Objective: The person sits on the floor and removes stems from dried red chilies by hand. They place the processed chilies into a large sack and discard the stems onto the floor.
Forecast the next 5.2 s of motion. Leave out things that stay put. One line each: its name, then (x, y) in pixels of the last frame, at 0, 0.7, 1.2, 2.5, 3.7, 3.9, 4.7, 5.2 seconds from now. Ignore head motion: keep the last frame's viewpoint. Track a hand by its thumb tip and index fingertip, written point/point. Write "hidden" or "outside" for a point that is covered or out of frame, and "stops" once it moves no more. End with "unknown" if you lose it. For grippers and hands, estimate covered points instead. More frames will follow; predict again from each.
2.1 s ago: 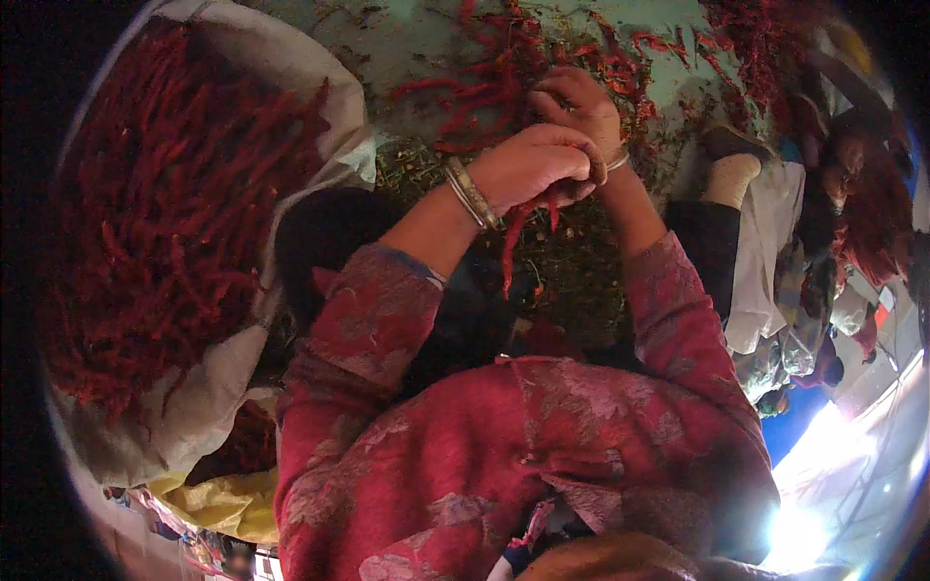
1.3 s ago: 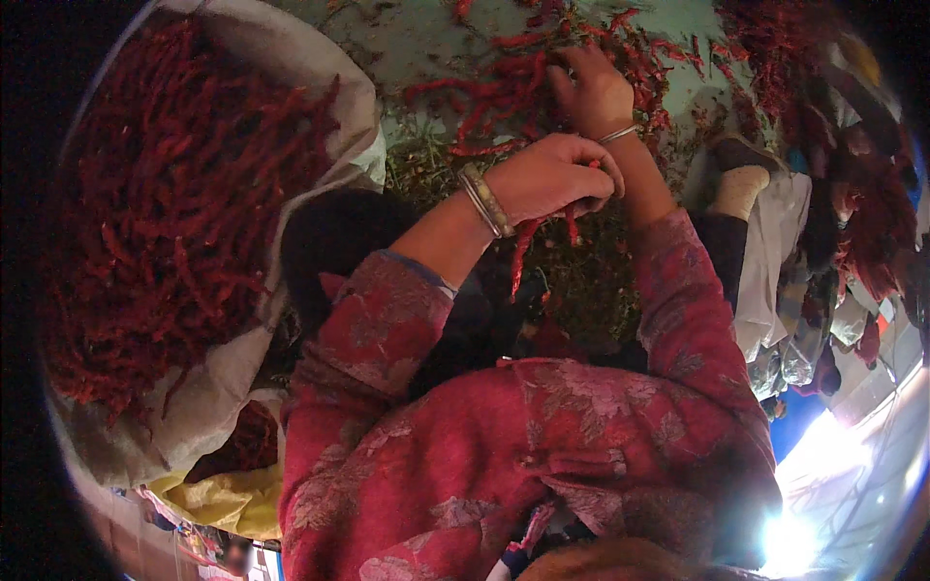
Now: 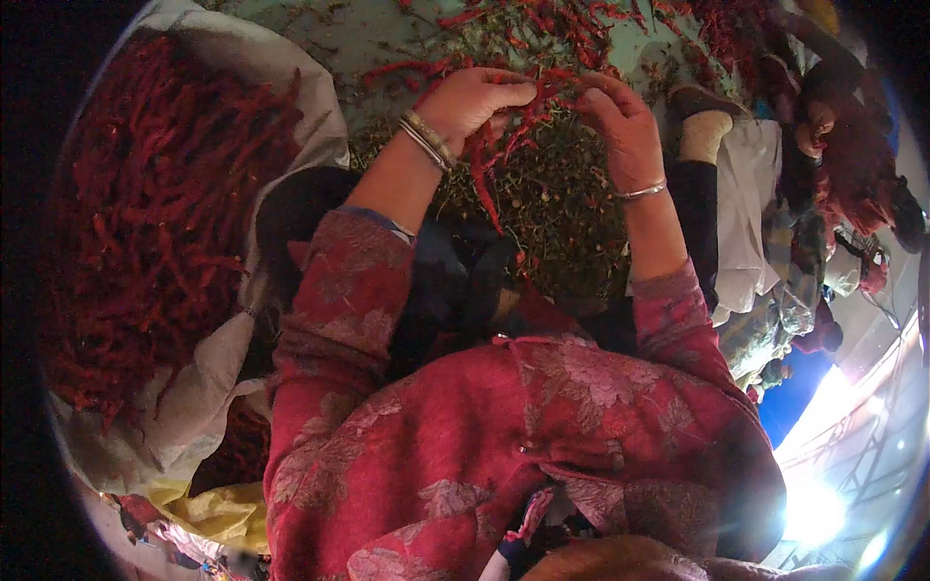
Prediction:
bunch of dried red chilies: (491, 148) (488, 161) (491, 158) (501, 182) (498, 125) (504, 150) (501, 197) (502, 212)
dried red chili: (559, 77) (538, 124) (560, 146) hidden hidden hidden hidden hidden
long curved red chili: (397, 67) (397, 67) (397, 67) (412, 51) (529, 103) hidden hidden hidden
left hand: (534, 86)/(536, 94) (539, 123)/(522, 112) (557, 115)/(550, 126) (574, 151)/(570, 157) (524, 66)/(529, 69) (543, 100)/(542, 102) (581, 182)/(563, 179) (568, 206)/(559, 207)
right hand: (593, 91)/(587, 79) (549, 125)/(552, 124) (579, 104)/(568, 106) (481, 74)/(471, 59) (554, 108)/(548, 97) (545, 83)/(540, 73) (584, 104)/(579, 93) (548, 115)/(549, 100)

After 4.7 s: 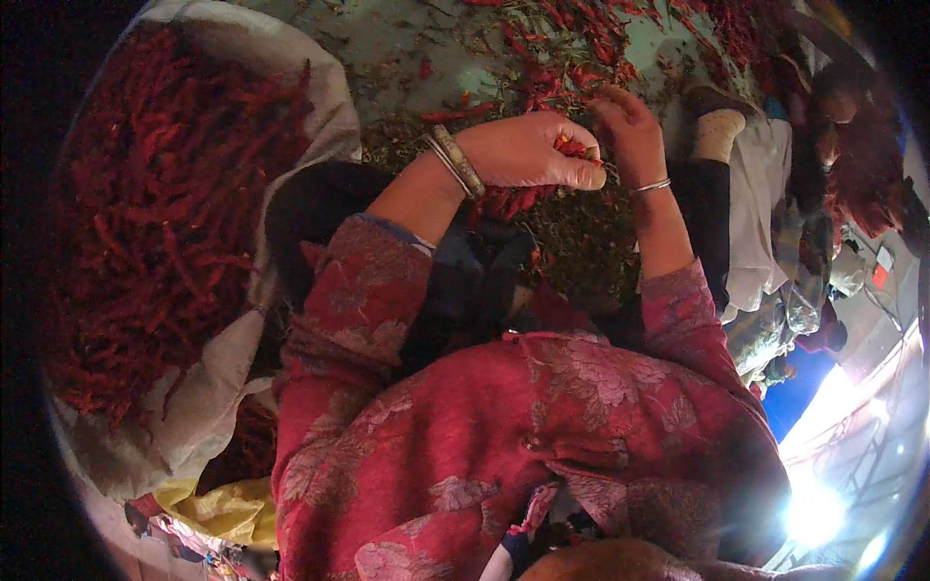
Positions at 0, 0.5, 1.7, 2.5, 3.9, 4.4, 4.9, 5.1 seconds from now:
bunch of dried red chilies: (520, 196) (521, 212) (515, 173) (516, 162) (526, 128) (524, 135) (520, 162) (528, 152)
small dried red chili: hidden hidden (576, 100) (561, 144) hidden hidden hidden hidden
thin dried red chili: hidden hidden hidden hidden (626, 3) (626, 3) outside outside
left hand: (602, 183)/(583, 179) (588, 207)/(578, 207) (564, 123)/(554, 123) (572, 116)/(566, 117) (543, 72)/(531, 77) (551, 76)/(548, 84) (557, 100)/(553, 106) (558, 93)/(556, 96)
right hand: (602, 102)/(597, 89) (564, 111)/(566, 95) (582, 131)/(581, 124) (593, 152)/(593, 141) (580, 32)/(585, 23) (553, 25)/(553, 15) outside (591, 2)/outside

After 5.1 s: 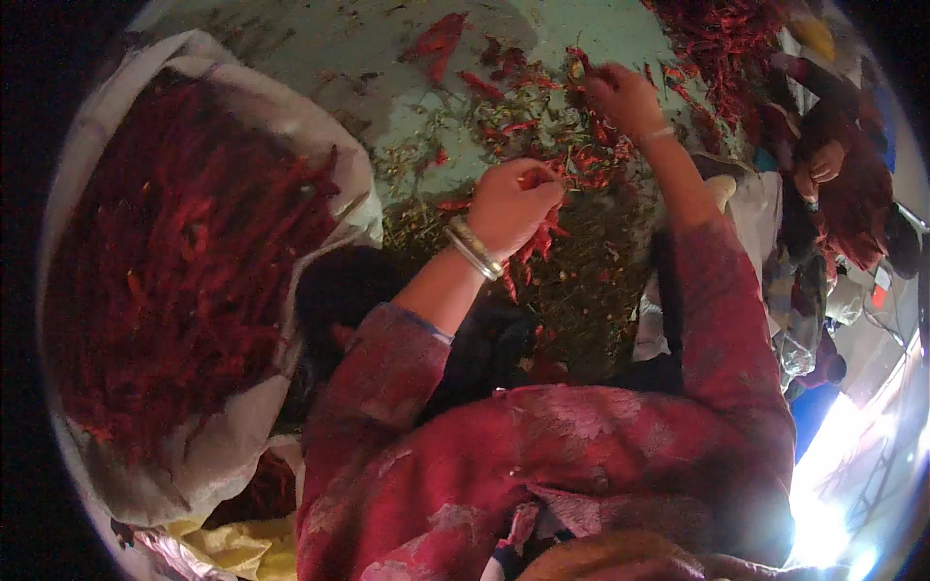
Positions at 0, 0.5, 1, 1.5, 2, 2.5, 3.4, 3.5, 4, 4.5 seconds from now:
bunch of dried red chilies: (535, 241) (536, 255) (538, 273) (535, 272) (533, 261) (538, 251) (525, 272) (522, 272) (527, 220) (514, 228)
thin dried red chili: (586, 67) (578, 211) hidden hidden hidden hidden hidden hidden hidden hidden
curved dried red chili: (432, 38) (432, 38) (432, 38) (443, 25) (449, 28) (505, 61) (567, 292) (566, 289) hidden hidden
left hand: (563, 185)/(561, 187) (570, 219)/(565, 212) (595, 239)/(596, 240) (599, 226)/(599, 222) (593, 212)/(598, 214) (568, 186)/(571, 182) (575, 246)/(572, 247) (572, 243)/(568, 240) (540, 172)/(528, 168) (537, 169)/(539, 159)
right hand: (594, 82)/(597, 74) (594, 223)/(590, 209) (581, 131)/(579, 149) (432, 52)/(442, 44) (453, 59)/(462, 50) (520, 96)/(523, 93) (595, 242)/(585, 245) (593, 236)/(584, 237) (627, 176)/(623, 176) (601, 128)/(605, 123)

